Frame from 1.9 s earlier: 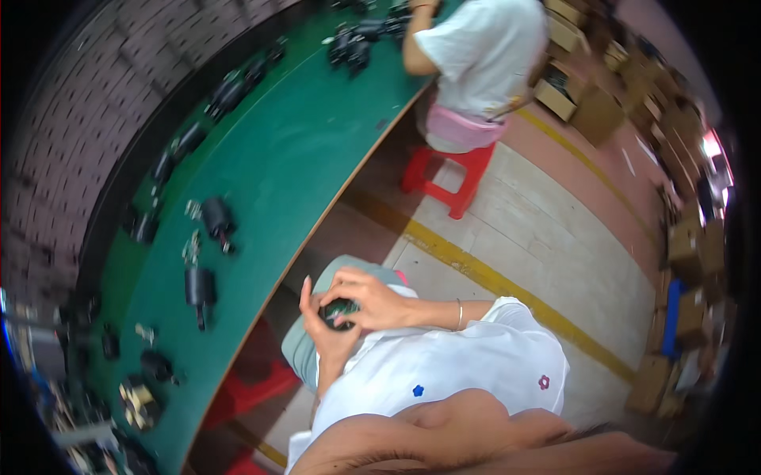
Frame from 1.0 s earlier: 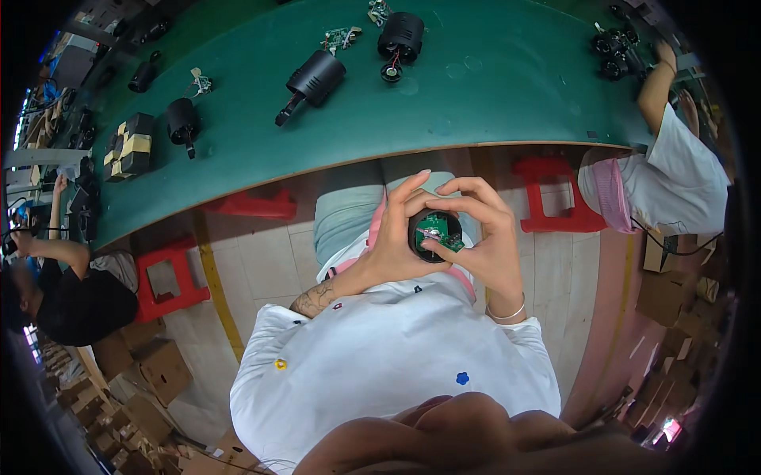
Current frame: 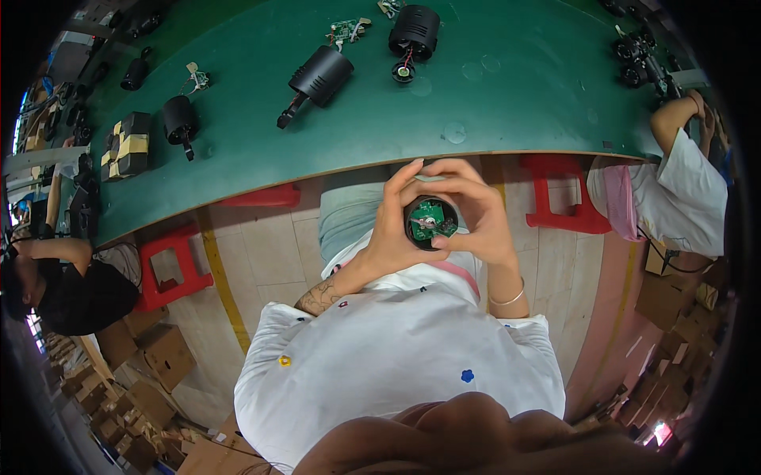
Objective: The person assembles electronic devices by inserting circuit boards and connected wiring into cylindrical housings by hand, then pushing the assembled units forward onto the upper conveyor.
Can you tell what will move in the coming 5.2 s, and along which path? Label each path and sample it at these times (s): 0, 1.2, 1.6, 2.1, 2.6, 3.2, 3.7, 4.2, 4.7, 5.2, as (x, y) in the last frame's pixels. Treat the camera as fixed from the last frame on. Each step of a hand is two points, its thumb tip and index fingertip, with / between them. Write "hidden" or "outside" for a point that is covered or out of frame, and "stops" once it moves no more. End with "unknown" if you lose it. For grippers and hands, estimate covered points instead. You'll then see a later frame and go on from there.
black cylindrical housing with wired circuit board: (430, 222) (427, 222) (427, 222) (424, 220) (415, 211) stops
left hand: (444, 241)/(417, 163) (445, 221)/(429, 194) (444, 218)/(435, 200) (444, 221)/(431, 201) (432, 207)/(416, 188) (432, 208)/(416, 184) (433, 206)/(414, 178) (443, 218)/(426, 173) (442, 220)/(422, 175) (441, 227)/(429, 181)
right hand: (426, 234)/(427, 200) (422, 227)/(424, 216) (425, 231)/(427, 224) (419, 230)/(421, 223) (410, 218)/(425, 192) (399, 222)/(418, 164) (410, 223)/(415, 157) (408, 223)/(406, 168) (405, 221)/(404, 167) (415, 216)/(406, 160)

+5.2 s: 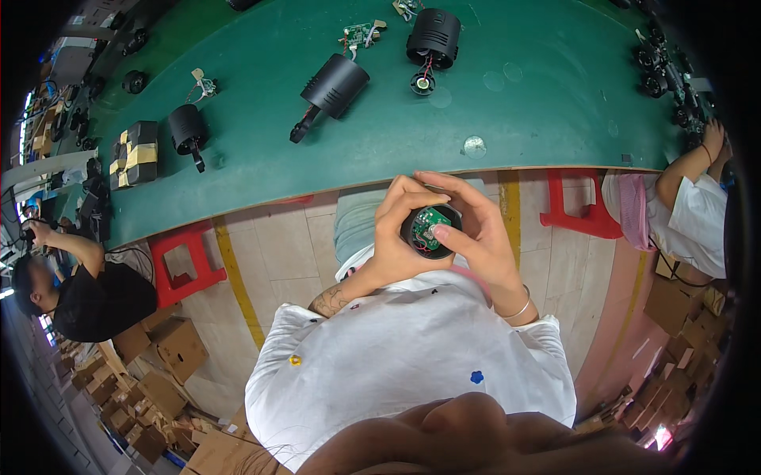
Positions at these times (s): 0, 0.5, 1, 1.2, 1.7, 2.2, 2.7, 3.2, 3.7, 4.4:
black cylindrical housing with wired circuit board: (432, 230) (430, 234) (426, 244) (429, 244) outside outside stops
black cylindrical housing with wired circuit board: hidden hidden hidden hidden outside outside outside (234, 90) stops
black cylindrical housing with wired circuit board: hidden hidden hidden hidden outside outside outside hidden (355, 237) (415, 287)
left hand: (457, 245)/(447, 201) (453, 232)/(444, 199) (439, 253)/(441, 212) (437, 252)/(441, 213) (371, 54)/outside outside outside (256, 94)/(215, 71) (399, 250)/(354, 159) (425, 313)/(438, 262)
right hand: (432, 237)/(424, 178) (420, 246)/(413, 182) (416, 261)/(408, 195) (414, 260)/(409, 195) (514, 1)/outside outside outside unknown

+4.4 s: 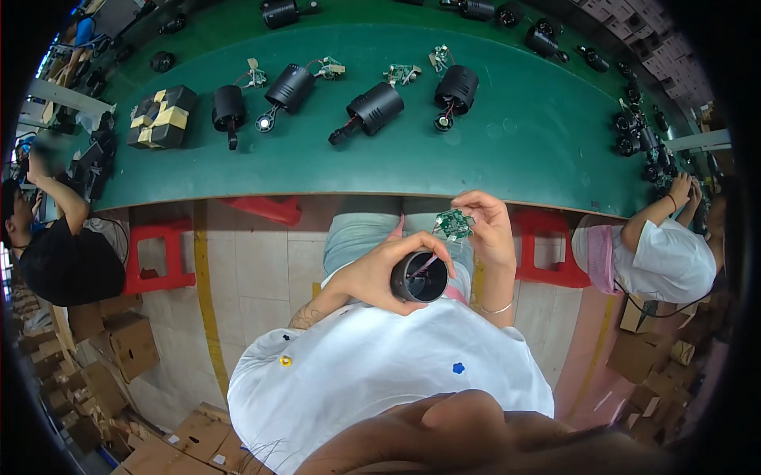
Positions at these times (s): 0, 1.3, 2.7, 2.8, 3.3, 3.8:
black cylindrical housing with wired circuit board: (420, 277) (412, 251) (439, 248) (438, 240) (431, 235) (418, 248)
left hand: (421, 308)/(441, 258) (416, 284)/(435, 242) (424, 278)/(463, 243) (424, 265)/(462, 228) (426, 262)/(457, 219) (390, 282)/(445, 237)
right hand: (468, 215)/(459, 199) (473, 223)/(494, 206) (482, 176)/(486, 155) (488, 184)/(488, 163) (465, 186)/(467, 173) (498, 234)/(506, 226)

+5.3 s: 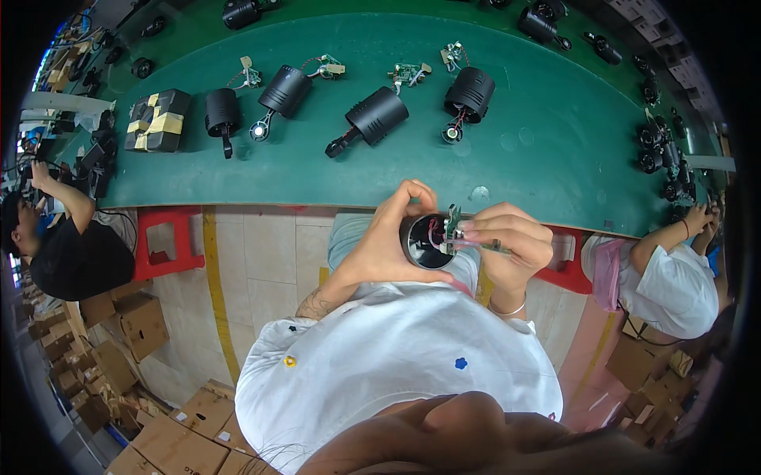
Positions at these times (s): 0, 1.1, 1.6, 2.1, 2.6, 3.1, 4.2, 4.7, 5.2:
black cylindrical housing with wired circuit board: (427, 241) (428, 236) (428, 242) (430, 242) (428, 242) (429, 239) (433, 224) (429, 228) (435, 237)
left hand: (442, 261)/(440, 202) (454, 253)/(445, 215) (444, 249)/(448, 221) (440, 254)/(447, 224) (443, 259)/(448, 199) (440, 250)/(435, 165) (444, 235)/(425, 170) (446, 231)/(422, 192) (446, 238)/(421, 208)
right hand: (465, 240)/(465, 232) (447, 242)/(439, 232) (443, 252)/(437, 244) (446, 249)/(436, 237) (439, 252)/(432, 240) (426, 245)/(432, 215) (440, 240)/(445, 226) (431, 240)/(440, 227) (422, 244)/(424, 239)

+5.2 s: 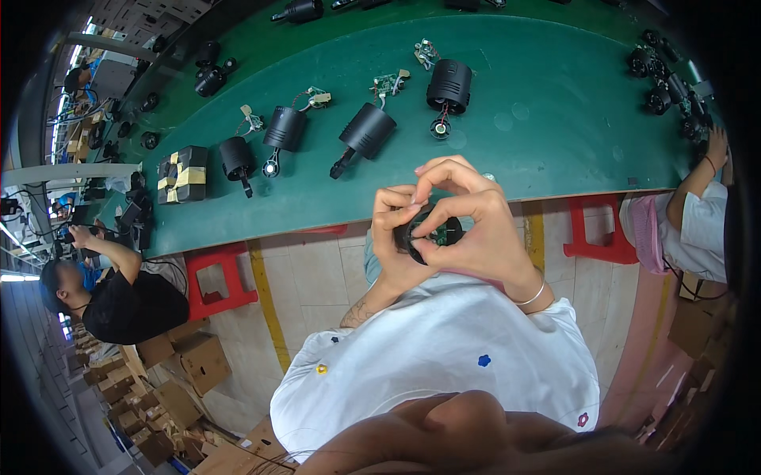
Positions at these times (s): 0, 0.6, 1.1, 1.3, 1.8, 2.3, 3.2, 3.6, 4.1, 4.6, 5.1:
black cylindrical housing with wired circuit board: (426, 233) (421, 237) (418, 237) (430, 213) (448, 83) outside outside stops
black cylindrical housing with wired circuit board: hidden hidden hidden outside outside outside outside (410, 83) (401, 127) (409, 150) (402, 145)
left hand: (454, 232)/(415, 208) (442, 228)/(414, 217) (446, 232)/(419, 218) (443, 213)/(415, 196) (452, 152)/(424, 112) (448, 95)/(422, 53) (425, 95)/(389, 53) (427, 110)/(359, 51) (425, 146)/(391, 87) (423, 177)/(408, 110) (418, 170)/(388, 93)
right hand: (424, 242)/(423, 237) (411, 253)/(422, 218) (413, 255)/(426, 206) (412, 236)/(423, 182) (434, 169)/(424, 102) (493, 35)/(490, 3) outside (431, 98)/(406, 42) (432, 111)/(426, 61) (424, 108)/(408, 86) (449, 95)/(439, 77)

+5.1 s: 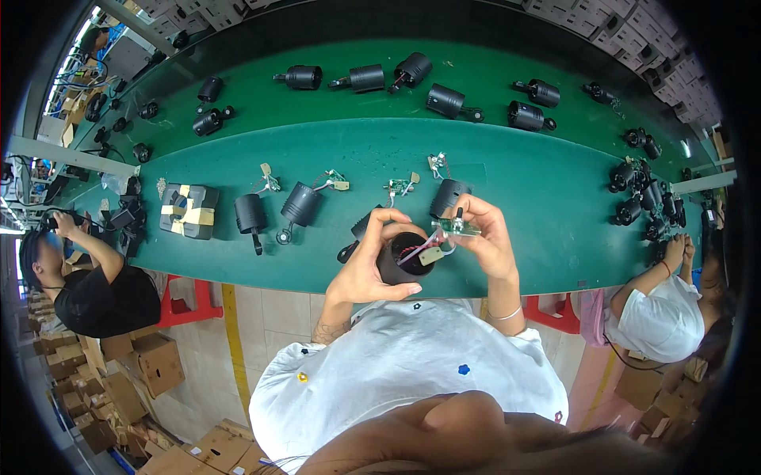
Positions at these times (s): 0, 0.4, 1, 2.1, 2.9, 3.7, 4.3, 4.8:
black cylindrical housing with wired circuit board: (405, 256) (394, 270) (405, 278) (406, 285) (401, 282) (397, 285) (409, 277) (415, 264)
left hand: (417, 288)/(407, 221) (398, 306)/(408, 239) (406, 320)/(437, 257) (409, 311)/(438, 260) (388, 316)/(427, 258) (378, 323)/(425, 266) (419, 303)/(431, 258) (427, 286)/(419, 235)
right hand: (453, 234)/(450, 219) (449, 229)/(441, 223) (441, 212)/(437, 199) (430, 229)/(424, 222) (458, 236)/(465, 229) (460, 246)/(468, 221) (437, 232)/(435, 212) (447, 231)/(452, 222)

